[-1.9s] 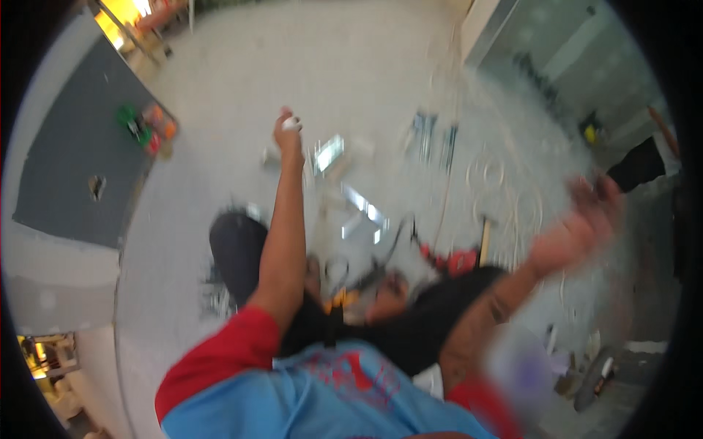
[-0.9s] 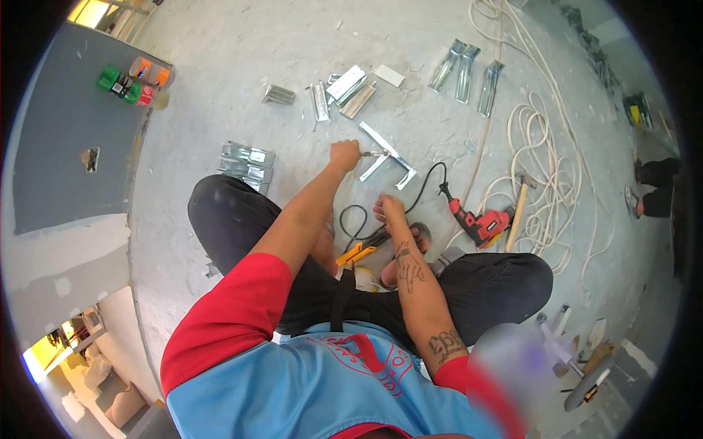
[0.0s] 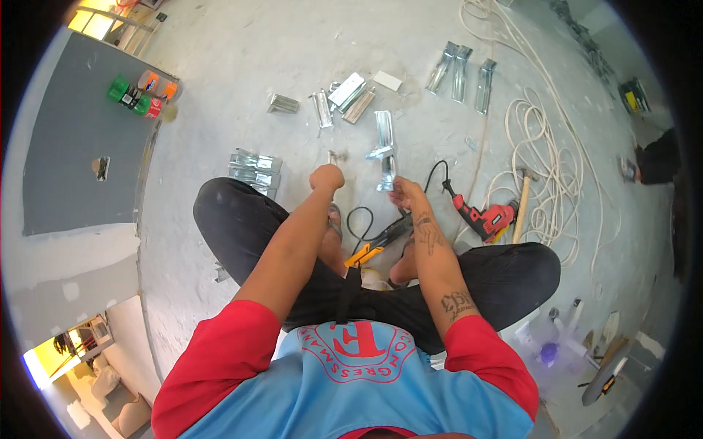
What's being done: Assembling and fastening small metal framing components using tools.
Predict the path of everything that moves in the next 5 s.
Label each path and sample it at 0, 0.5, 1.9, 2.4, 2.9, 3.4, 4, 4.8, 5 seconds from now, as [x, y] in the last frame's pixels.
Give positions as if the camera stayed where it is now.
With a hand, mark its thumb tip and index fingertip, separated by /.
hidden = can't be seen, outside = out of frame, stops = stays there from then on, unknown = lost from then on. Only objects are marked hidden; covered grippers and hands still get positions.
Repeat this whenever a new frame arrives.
F-shaped metal bracket assembly: [386, 151] [412, 162] [399, 158] [365, 162] [378, 161] stops
steel locking clamp pliers: [332, 160] [333, 134] [432, 180] [412, 184] [400, 174] [395, 187] [386, 185] [388, 184] [387, 178]
left hand: [333, 174]/[333, 172] [339, 147]/[330, 148] [377, 132]/[372, 127] [327, 156]/[320, 159] [376, 185]/[366, 178] [373, 180]/[340, 151] [370, 179]/[341, 152] [373, 180]/[373, 178] [374, 179]/[374, 176]
right hand: [393, 175]/[391, 182] [351, 200]/[353, 204] [422, 180]/[419, 181] [411, 186]/[410, 185] [395, 189]/[396, 185] [396, 202]/[395, 197] [388, 198]/[387, 198] [392, 194]/[392, 198] [392, 189]/[392, 193]

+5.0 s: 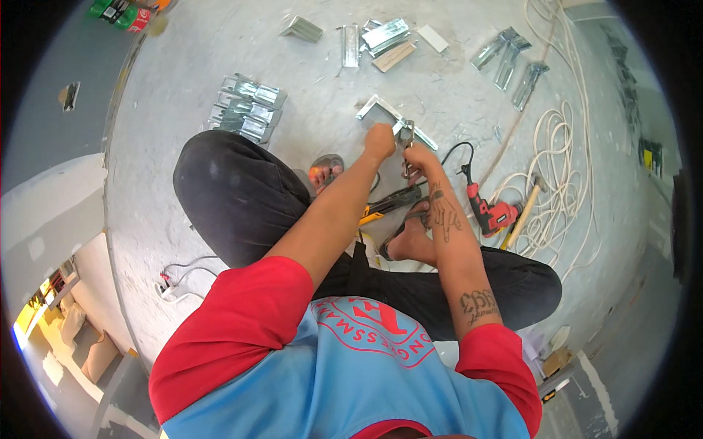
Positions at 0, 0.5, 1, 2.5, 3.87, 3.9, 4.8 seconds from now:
F-shaped metal bracket assembly: [398, 120] [400, 119] [400, 119] [418, 112] [426, 116] [426, 116] [419, 132]
steel locking clamp pliers: [406, 143] [404, 139] [406, 138] [396, 124] [396, 124] [396, 124] [394, 114]
red corded drill: [494, 214] [494, 214] [494, 214] [494, 214] [507, 228] [506, 223] [590, 233]
left hand: [389, 137]/[388, 133] [390, 139]/[390, 134] [392, 142]/[390, 136] [387, 101]/[393, 94] [415, 161]/[398, 154] [414, 154]/[397, 146] [394, 134]/[397, 131]
right hand: [406, 153]/[403, 157] [402, 150]/[405, 151] [400, 149]/[404, 155] [390, 173]/[386, 181] [502, 216]/[491, 203] [502, 212]/[492, 202] [591, 240]/[582, 203]

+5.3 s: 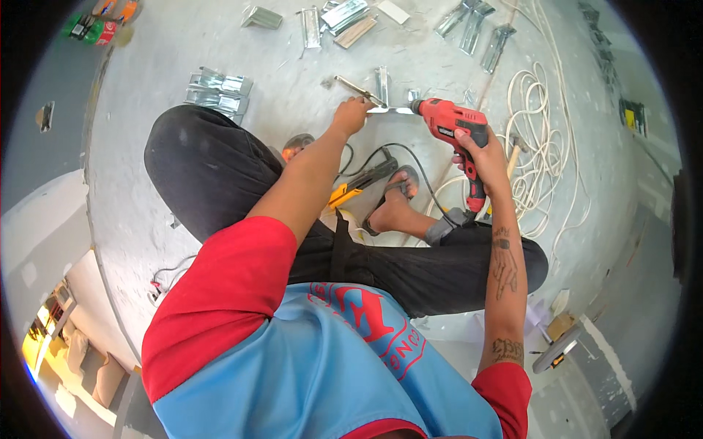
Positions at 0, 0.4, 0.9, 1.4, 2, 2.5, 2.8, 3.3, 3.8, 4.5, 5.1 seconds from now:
red corded drill: [457, 124] [432, 119] [423, 114] [409, 111] [408, 112] [405, 111] [405, 110] [402, 108] [399, 110] [387, 108] [393, 110]
right hand: [459, 130]/[465, 128] [434, 125]/[445, 119] [426, 121]/[441, 114] [424, 127]/[426, 96] [427, 132]/[429, 103] [426, 130]/[429, 103] [428, 130]/[432, 102] [426, 129]/[429, 101] [428, 132]/[425, 102] [424, 128]/[414, 97] [432, 136]/[426, 103]

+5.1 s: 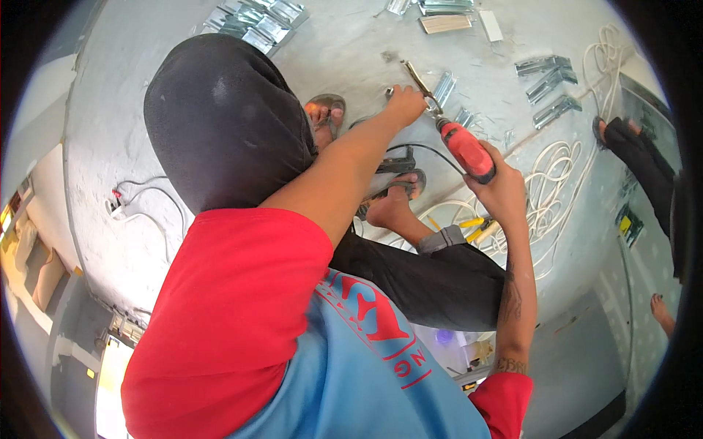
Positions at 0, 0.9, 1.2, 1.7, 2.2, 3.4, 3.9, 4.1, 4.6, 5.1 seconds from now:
F-shaped metal bracket assembly: [442, 99] [435, 111] [431, 106] [443, 96] [454, 96] stops
steel locking clamp pliers: [420, 83] [427, 95] [419, 88] [409, 85] stops
red corded drill: [468, 151] [487, 224] [476, 217] [472, 214] [481, 212] stops
yellow-handled rivet gun: [391, 166] [391, 166] [391, 166] [391, 166] [377, 162] [432, 168] [490, 189] [543, 234] [554, 248] [552, 243]
small blind rivet: hidden hidden hidden hidden hidden hidden [576, 185] [607, 264] [595, 263] [588, 239]
left hand: [416, 104]/[419, 103] [412, 86]/[430, 73] [409, 79]/[411, 75] [405, 86]/[406, 76] [350, 166]/[357, 152] [400, 178]/[385, 161] [451, 177]/[436, 162] [493, 197]/[481, 175] [496, 203]/[488, 178] [497, 205]/[491, 181]
right hand: [473, 176]/[485, 143] [478, 232]/[466, 219] [454, 219]/[440, 211] [455, 219]/[439, 219] [503, 147]/[504, 148] [502, 134]/[500, 135] [577, 188]/[580, 183] [610, 276]/[617, 266] [589, 261]/[599, 245] [590, 239]/[593, 237]

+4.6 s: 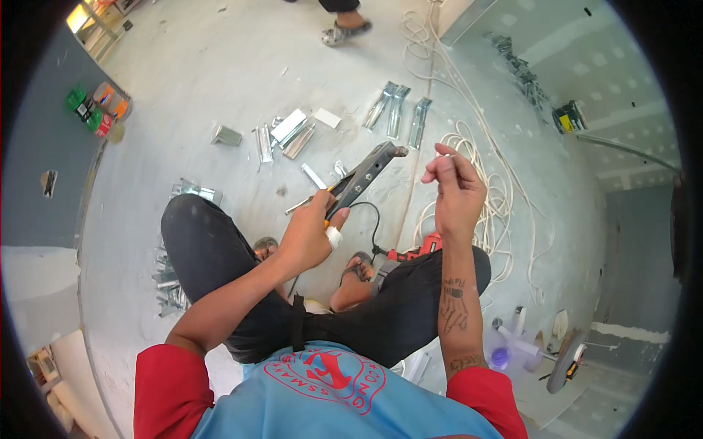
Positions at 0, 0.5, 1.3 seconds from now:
small blind rivet: [447, 156] [429, 155] [408, 145]
right hand: [437, 161]/[435, 145] [428, 153]/[432, 149] [412, 153]/[414, 152]

